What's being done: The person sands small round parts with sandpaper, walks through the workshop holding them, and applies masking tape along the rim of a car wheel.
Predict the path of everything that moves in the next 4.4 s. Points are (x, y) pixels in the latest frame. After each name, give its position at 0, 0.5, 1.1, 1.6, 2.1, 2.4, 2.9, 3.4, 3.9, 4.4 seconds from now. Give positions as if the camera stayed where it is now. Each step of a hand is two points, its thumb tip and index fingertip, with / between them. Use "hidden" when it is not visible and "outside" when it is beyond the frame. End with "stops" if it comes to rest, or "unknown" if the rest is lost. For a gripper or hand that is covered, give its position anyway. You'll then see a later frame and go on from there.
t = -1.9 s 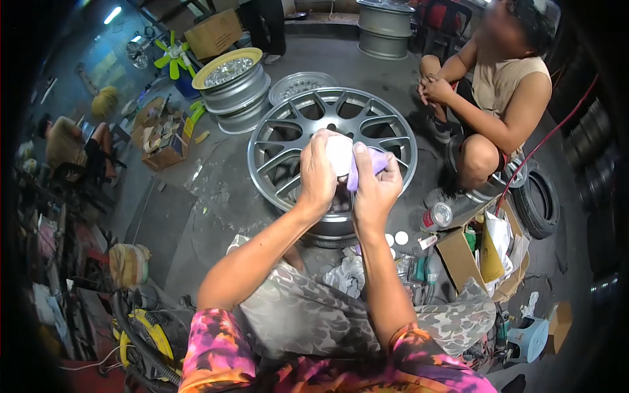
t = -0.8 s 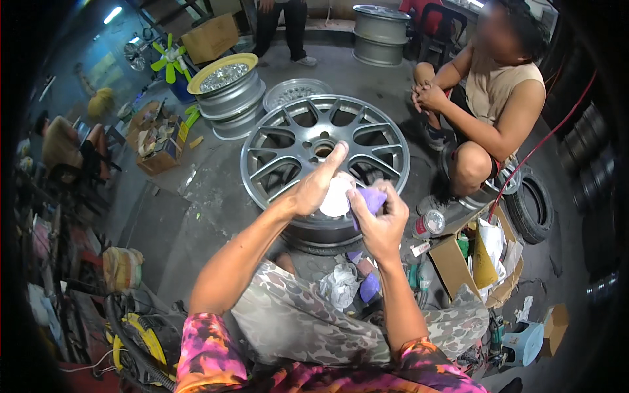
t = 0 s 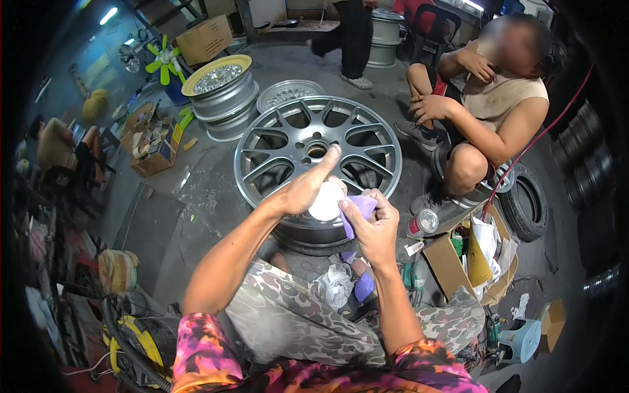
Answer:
white round center cap / stack of caps: (326, 201) (325, 188) (329, 185) (328, 178) (335, 189) (332, 190) (336, 202) (309, 200) (292, 213) (302, 221)
folded purple sandpaper: (358, 211) (362, 222) (361, 188) (338, 203) (327, 215) (326, 215) (403, 237) hidden hidden hidden
white round center cap: (387, 241) (387, 241) (387, 241) (387, 241) (387, 241) (387, 241) (387, 241) (387, 241) (388, 237) (368, 241)
left hand: (335, 146)/(347, 195) (319, 137)/(340, 187) (340, 165)/(338, 166) (324, 154)/(344, 167) (332, 165)/(347, 181) (331, 166)/(345, 182) (353, 205)/(354, 201) (318, 169)/(327, 199) (293, 231)/(308, 209) (295, 240)/(311, 211)
right hand: (344, 194)/(355, 202) (353, 210)/(358, 216) (346, 183)/(351, 185) (345, 209)/(344, 192) (341, 223)/(331, 204) (343, 225)/(333, 205) (397, 242)/(401, 236) (373, 263)/(379, 258) (387, 251)/(392, 236) (370, 255)/(371, 239)

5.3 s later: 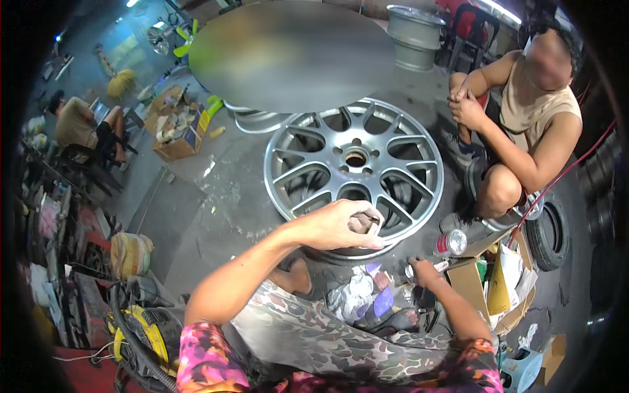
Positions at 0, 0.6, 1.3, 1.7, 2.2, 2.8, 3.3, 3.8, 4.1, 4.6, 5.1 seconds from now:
white round center cap / stack of caps: (368, 225) (431, 223) (444, 233) (448, 232) (440, 218) (154, 182) (366, 197) (439, 241) (432, 229) stops
left hand: (378, 244)/(379, 222) (425, 194)/(431, 206) (445, 214)/(450, 221) (453, 223)/(457, 223) (447, 216)/(451, 206) (145, 165)/(152, 162) (376, 192)/(375, 181) (444, 234)/(444, 230) (436, 230)/(437, 219) (435, 231)/(438, 220) (437, 221)/(440, 213)
right hand: (412, 278)/(409, 260) (428, 243)/(448, 200) (432, 246)/(451, 214) (435, 246)/(455, 211) (437, 246)/(465, 207) (412, 308)/(433, 317) (444, 272)/(456, 262) (430, 256)/(450, 216) (421, 242)/(438, 208) (422, 241)/(440, 207) (425, 239)/(443, 205)

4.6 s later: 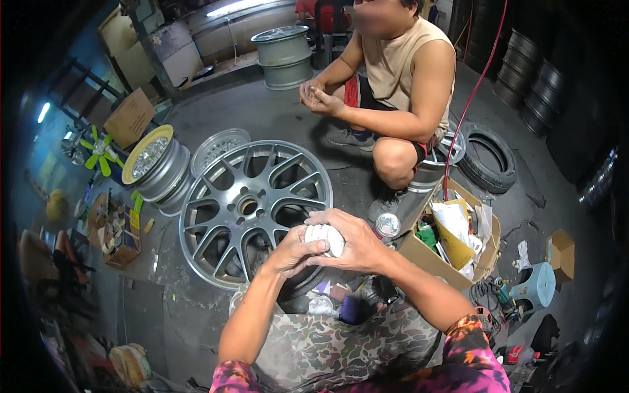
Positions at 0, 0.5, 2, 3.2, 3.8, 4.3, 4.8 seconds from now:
white round center cap / stack of caps: (323, 241) (325, 240) (322, 234) (316, 208) (305, 205) (320, 215) (329, 213)
left hand: (325, 245)/(333, 229) (323, 235)/(332, 223) (320, 229)/(333, 219) (325, 223)/(305, 206) (315, 220)/(295, 202) (321, 229)/(309, 208) (328, 233)/(318, 209)
right hand: (316, 259)/(316, 223) (319, 256)/(318, 220) (315, 251)/(311, 215) (332, 225)/(330, 183) (332, 231)/(326, 190) (307, 231)/(318, 195) (314, 223)/(320, 203)

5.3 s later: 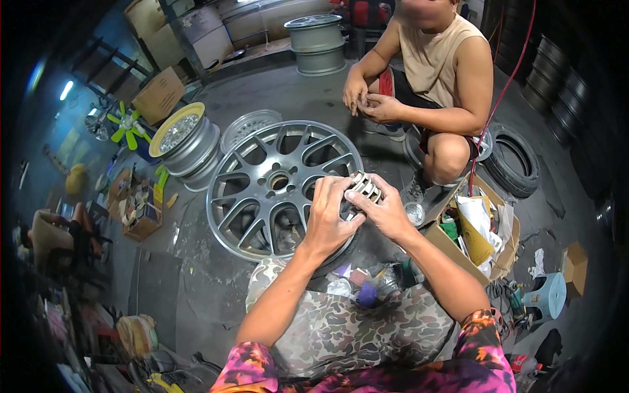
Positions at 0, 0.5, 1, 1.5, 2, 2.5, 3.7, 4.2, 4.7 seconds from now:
white round center cap / stack of caps: (363, 190) (362, 191) (322, 178) (197, 208) (200, 185) (262, 166) (245, 218) (232, 285) (252, 308)
left hand: (358, 212)/(352, 179) (358, 212)/(351, 185) (332, 198)/(310, 174) (200, 219)/(192, 206) (201, 198)/(198, 186) (264, 181)/(246, 155) (250, 235)/(228, 209) (241, 295)/(222, 269) (249, 307)/(252, 298)
right hand: (350, 194)/(352, 183) (349, 198)/(353, 184) (355, 206)/(355, 182) (415, 261)/(422, 257) (486, 258)/(489, 253) (406, 344)/(407, 342) (480, 288)/(487, 286) (471, 295)/(476, 287) (452, 283)/(448, 286)

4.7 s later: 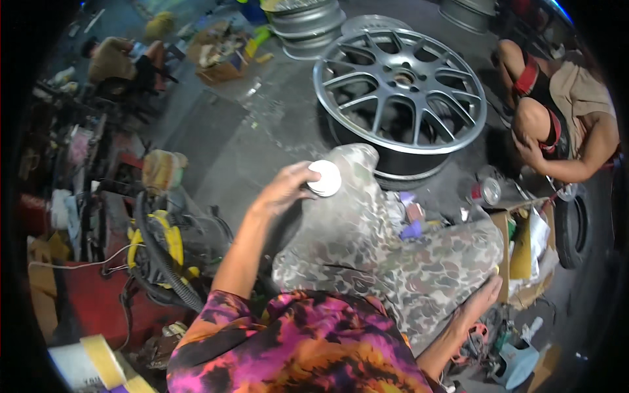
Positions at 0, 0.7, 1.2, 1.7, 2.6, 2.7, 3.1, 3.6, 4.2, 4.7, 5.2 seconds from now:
white round center cap / stack of caps: (323, 178) (333, 179) (356, 187) (359, 188) hidden hidden hidden hidden hidden (356, 184) (356, 183)
yellow masking tape roll: (495, 270) (438, 201) (433, 203) (432, 196) (427, 176) (432, 173) (433, 169) (412, 185) (409, 183) (381, 199) (369, 197)
left hand: (322, 174)/(327, 170) (341, 200)/(334, 167) (357, 202)/(363, 174) (359, 206)/(369, 174) (406, 183)/(418, 156) (412, 171)/(422, 142) (415, 173)/(417, 154) (393, 160)/(391, 162) (385, 172)/(381, 171) (352, 172)/(346, 169) (353, 180)/(349, 176)
right hand: (498, 279)/(492, 278) (436, 207)/(438, 216) (419, 227)/(431, 215) (417, 223)/(430, 214) (436, 196)/(453, 162) (433, 195)/(446, 167) (426, 198)/(435, 172) (408, 204)/(420, 180) (399, 205)/(408, 175) (381, 208)/(383, 198) (361, 209)/(375, 170)

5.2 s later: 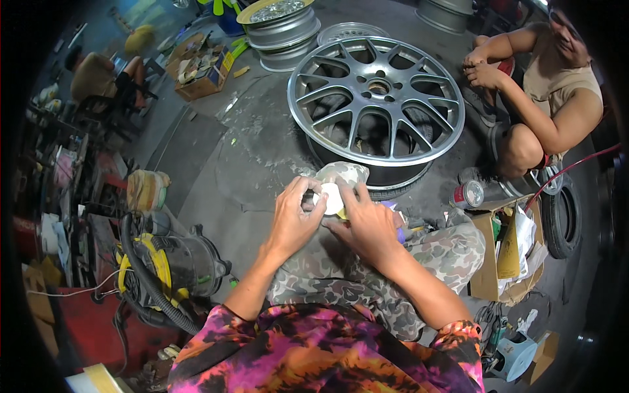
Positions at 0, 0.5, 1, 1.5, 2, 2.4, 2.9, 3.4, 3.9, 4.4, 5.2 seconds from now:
white round center cap / stack of caps: (329, 198) (333, 205) (362, 186) (382, 185) (390, 176) (378, 141) (384, 121) (415, 212) (397, 151) (416, 135) (430, 151)
yellow masking tape roll: (343, 211) (360, 206) (380, 201) (397, 203) (405, 194) (398, 184) (415, 178) (425, 170) (444, 178) (436, 196) (442, 192)
left hand: (326, 196)/(321, 192) (337, 203)/(336, 188) (369, 206)/(358, 180) (388, 213)/(370, 179) (398, 195)/(381, 161) (383, 147)/(366, 129) (382, 123)/(372, 108) (403, 229)/(416, 185) (400, 172)/(401, 135) (413, 155)/(411, 118) (427, 158)/(428, 130)
right hand: (336, 223)/(347, 184) (341, 221)/(351, 193) (358, 199)/(375, 166) (366, 196)/(394, 158) (380, 189)/(405, 156) (382, 184)/(405, 164) (394, 176)/(410, 167) (447, 162)/(409, 153) (470, 170)/(436, 182) (436, 184)/(420, 194) (433, 181)/(433, 187)

